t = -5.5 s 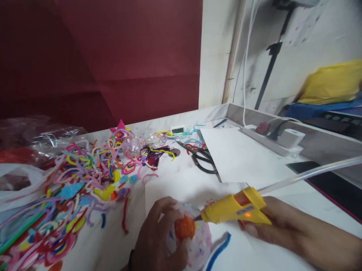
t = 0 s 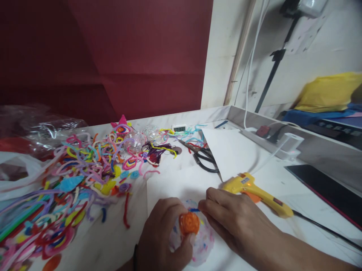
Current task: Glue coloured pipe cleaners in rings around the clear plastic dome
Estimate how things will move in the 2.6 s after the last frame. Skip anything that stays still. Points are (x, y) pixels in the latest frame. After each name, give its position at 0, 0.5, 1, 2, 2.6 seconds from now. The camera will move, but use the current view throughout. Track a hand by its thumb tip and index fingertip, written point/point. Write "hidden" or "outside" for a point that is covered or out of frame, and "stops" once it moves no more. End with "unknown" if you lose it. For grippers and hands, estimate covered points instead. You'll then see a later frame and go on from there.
left hand: (185, 231)/(190, 216) (184, 231)/(189, 214) (185, 230)/(192, 216) (179, 242)/(193, 215) (191, 248)/(192, 218)
right hand: (207, 210)/(204, 219) (206, 213)/(206, 222) (206, 216)/(205, 225) (205, 250)/(195, 230) (209, 250)/(198, 230)

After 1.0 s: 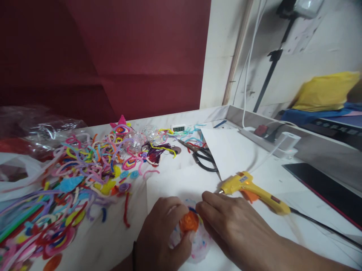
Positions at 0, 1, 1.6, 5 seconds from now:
long blue pipe cleaner: (193, 210) (193, 212) (193, 215) (201, 218)
left hand: (184, 228)/(192, 214) (179, 240)/(192, 214) (191, 245)/(191, 216) (199, 267)/(200, 230)
right hand: (205, 214)/(204, 223) (204, 247)/(194, 228) (208, 247)/(197, 228) (213, 257)/(199, 224)

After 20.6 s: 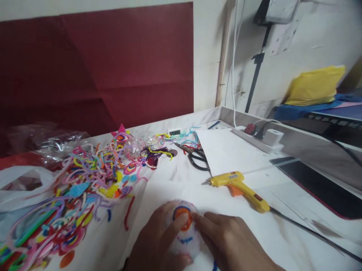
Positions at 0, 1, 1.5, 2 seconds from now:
long blue pipe cleaner: (189, 213) hidden hidden (206, 225)
left hand: (191, 251)/(186, 218) (194, 248)/(191, 220) (191, 237)/(191, 221) (189, 235)/(191, 222)

